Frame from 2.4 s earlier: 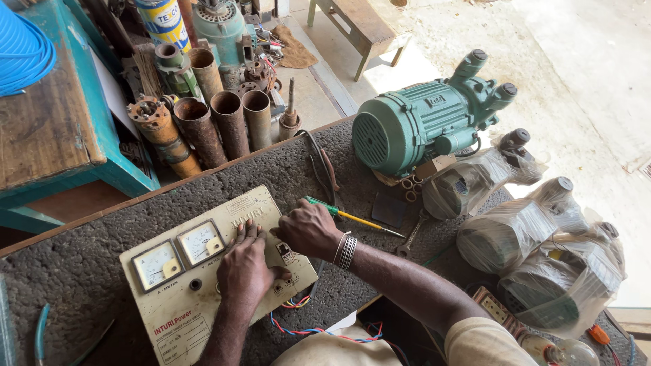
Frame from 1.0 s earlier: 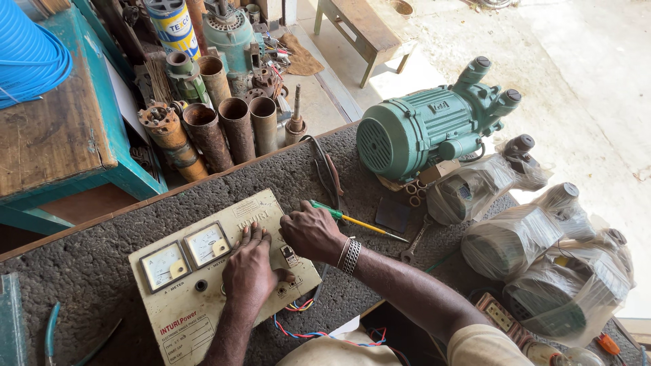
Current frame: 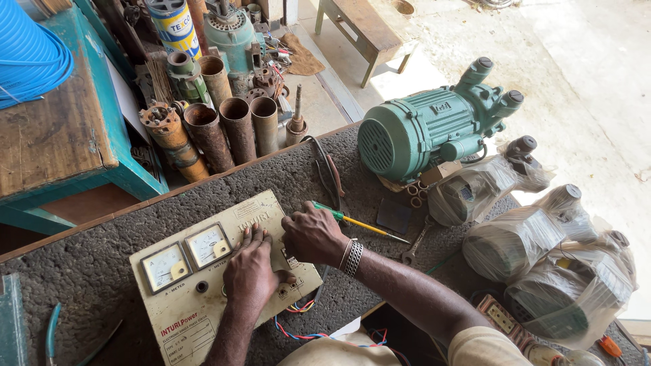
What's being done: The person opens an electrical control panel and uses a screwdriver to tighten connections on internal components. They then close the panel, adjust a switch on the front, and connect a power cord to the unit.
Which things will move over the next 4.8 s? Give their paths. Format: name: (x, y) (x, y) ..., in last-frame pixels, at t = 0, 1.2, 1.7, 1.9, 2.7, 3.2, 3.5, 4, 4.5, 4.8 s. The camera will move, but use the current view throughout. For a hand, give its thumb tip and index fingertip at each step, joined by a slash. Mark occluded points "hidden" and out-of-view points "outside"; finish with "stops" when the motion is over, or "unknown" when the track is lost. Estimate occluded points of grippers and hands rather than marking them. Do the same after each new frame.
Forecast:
green-handled screwdriver with yellow shaft: (354, 222) (354, 222) (354, 222) (354, 222) (354, 222) (354, 222) (354, 222) (323, 211) (316, 199) (306, 206)
left hand: (291, 278)/(267, 229) (291, 278)/(266, 229) (292, 279)/(265, 229) (287, 276)/(265, 230) (265, 262)/(265, 231) (265, 261)/(264, 232) (264, 260)/(264, 230) (296, 283)/(268, 225) (289, 283)/(273, 229) (295, 281)/(273, 225)
right hand: (281, 240)/(298, 231) (286, 243)/(304, 239) (283, 242)/(297, 231) (288, 237)/(302, 234) (283, 237)/(296, 230) (285, 237)/(298, 231) (285, 236)/(296, 230) (325, 224)/(338, 212) (321, 184)/(353, 138) (306, 199)/(338, 153)

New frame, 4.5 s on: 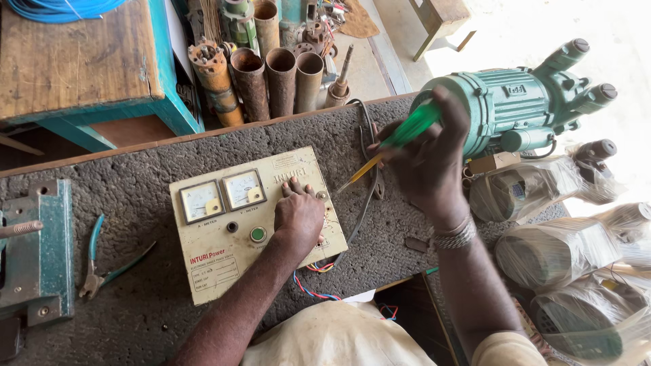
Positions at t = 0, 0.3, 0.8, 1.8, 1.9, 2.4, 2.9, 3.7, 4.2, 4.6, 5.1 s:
green-handled screwdriver with yellow shaft: (378, 158) (365, 164) (355, 160) (351, 160) (351, 160) (359, 153) (355, 157) (350, 162) stops
right hand: (380, 146)/(432, 99) (359, 159)/(412, 114) (343, 168)/(394, 112) (339, 169)/(387, 110) (339, 170)/(386, 110) (355, 147)/(393, 103) (362, 153)/(390, 112) (353, 167)/(380, 130) (345, 165)/(381, 125) (350, 164)/(364, 136) (346, 162)/(381, 128)

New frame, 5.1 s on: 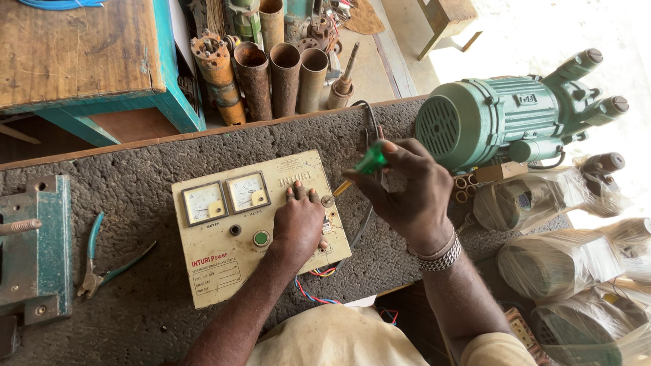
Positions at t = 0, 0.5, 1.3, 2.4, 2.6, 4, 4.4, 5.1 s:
green-handled screwdriver with yellow shaft: (353, 178) (352, 180) hidden (364, 177) (367, 181) (344, 187) stops
panel screw with metal washer: (328, 201) (331, 202) hidden (357, 207) (361, 206) (308, 215) (314, 213) (317, 213)
left hand: (323, 249)/(309, 188) (323, 250)/(309, 189) (314, 255)/(299, 208) (323, 260)/(308, 200) (322, 260)/(308, 199) (322, 259)/(317, 195) (324, 257)/(326, 194) (328, 255)/(327, 199)
right hand: (351, 172)/(390, 139) (356, 174)/(385, 152) (345, 158)/(341, 191) (375, 147)/(354, 161) (383, 141)/(359, 166) (402, 134)/(378, 158) (397, 140)/(375, 157) (392, 147)/(370, 157)

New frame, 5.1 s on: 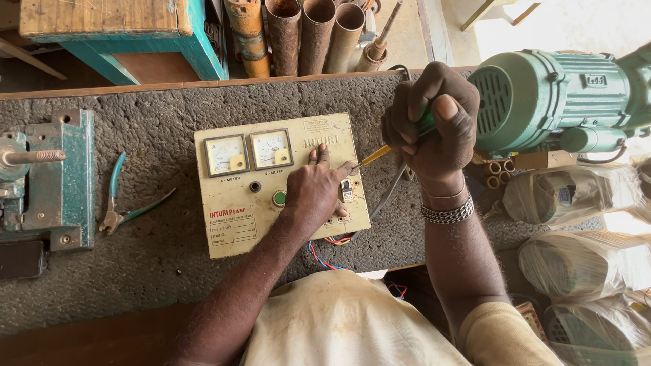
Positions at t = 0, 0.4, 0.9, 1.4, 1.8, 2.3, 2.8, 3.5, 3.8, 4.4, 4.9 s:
green-handled screwdriver with yellow shaft: (388, 148) (385, 147) (386, 148) (382, 149) (378, 148) (376, 150) (404, 102) (397, 134) (387, 140) (388, 141) (384, 147)
panel screw with metal washer: (353, 170) (351, 169) (352, 168) (350, 167) (349, 164) (345, 159) (356, 158) (371, 156) (378, 155) (358, 174) (361, 173)
left hand: (346, 219)/(352, 162) (345, 218)/(353, 160) (346, 219)/(352, 161) (347, 218)/(352, 162) (347, 216)/(353, 161) (347, 218)/(352, 163) (339, 212)/(346, 165) (340, 213)/(333, 174) (341, 215)/(348, 159) (344, 217)/(349, 164) (341, 217)/(352, 166)
right hand: (454, 102)/(420, 114) (451, 101)/(416, 113) (454, 106)/(419, 118) (449, 109)/(414, 122) (466, 119)/(414, 135) (454, 126)/(422, 142) (402, 115)/(398, 135) (386, 117)/(379, 128) (414, 89)/(380, 106) (449, 77)/(415, 91) (410, 76)/(403, 72)

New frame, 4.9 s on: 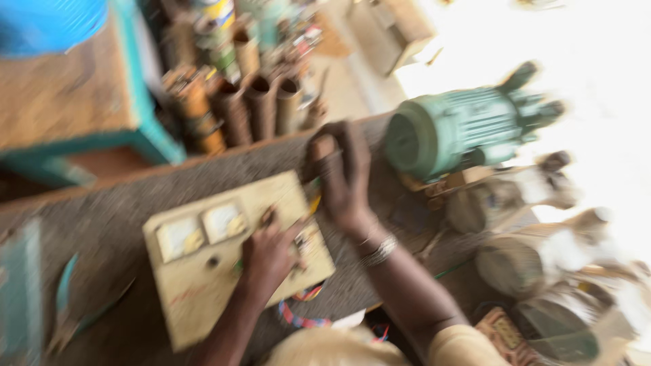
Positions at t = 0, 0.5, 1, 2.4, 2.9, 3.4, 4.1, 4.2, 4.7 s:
green-handled screwdriver with yellow shaft: (315, 199) (320, 172) (307, 194) (323, 205) (312, 213) (319, 203) (320, 206) (316, 209) (374, 205)
left hand: (307, 266)/(307, 216) (308, 272)/(304, 227) (310, 268)/(306, 220) (308, 266)/(305, 215) (309, 267)/(292, 212) (310, 266)/(291, 211) (310, 266)/(291, 208) (309, 267)/(290, 210) (311, 246)/(288, 218)
right hand: (319, 141)/(317, 136) (308, 166)/(327, 147) (307, 196)/(306, 153) (332, 176)/(332, 179) (336, 180)/(337, 205) (334, 167)/(328, 191) (334, 160)/(326, 185) (330, 168)/(322, 188) (405, 110)/(409, 99)

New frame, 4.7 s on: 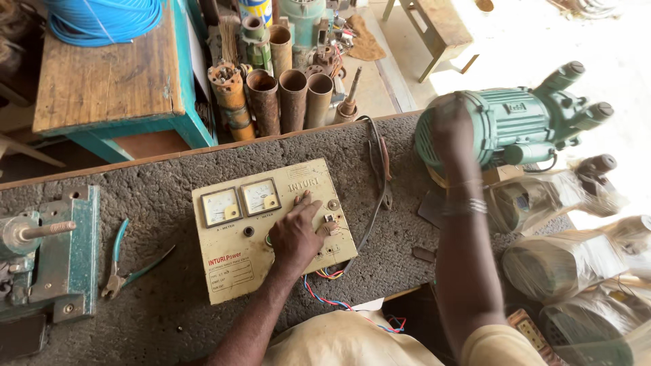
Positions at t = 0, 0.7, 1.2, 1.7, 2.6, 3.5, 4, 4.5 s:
green-handled screwdriver with yellow shaft: (399, 195) (444, 198) stops
red and blue twisted wire: (332, 302) (332, 302) (332, 302) (332, 302) (332, 302) (410, 331) (493, 334) (434, 179)
grey power cable: (382, 191) (382, 191) (382, 191) (382, 191) (382, 191) (433, 205) (455, 193) (453, 153)
left hand: (336, 229)/(316, 200) (275, 246)/(213, 203) (268, 251)/(206, 201) (268, 284)/(199, 223) (336, 284)/(330, 261) (412, 242)/(388, 203) (423, 233)/(409, 217) (424, 242)/(408, 211)
right hand: (439, 106)/(444, 96) (325, 230)/(324, 213) (304, 242)/(312, 209) (308, 234)/(313, 208) (359, 285)/(379, 234) outside outside (454, 116)/(451, 122)

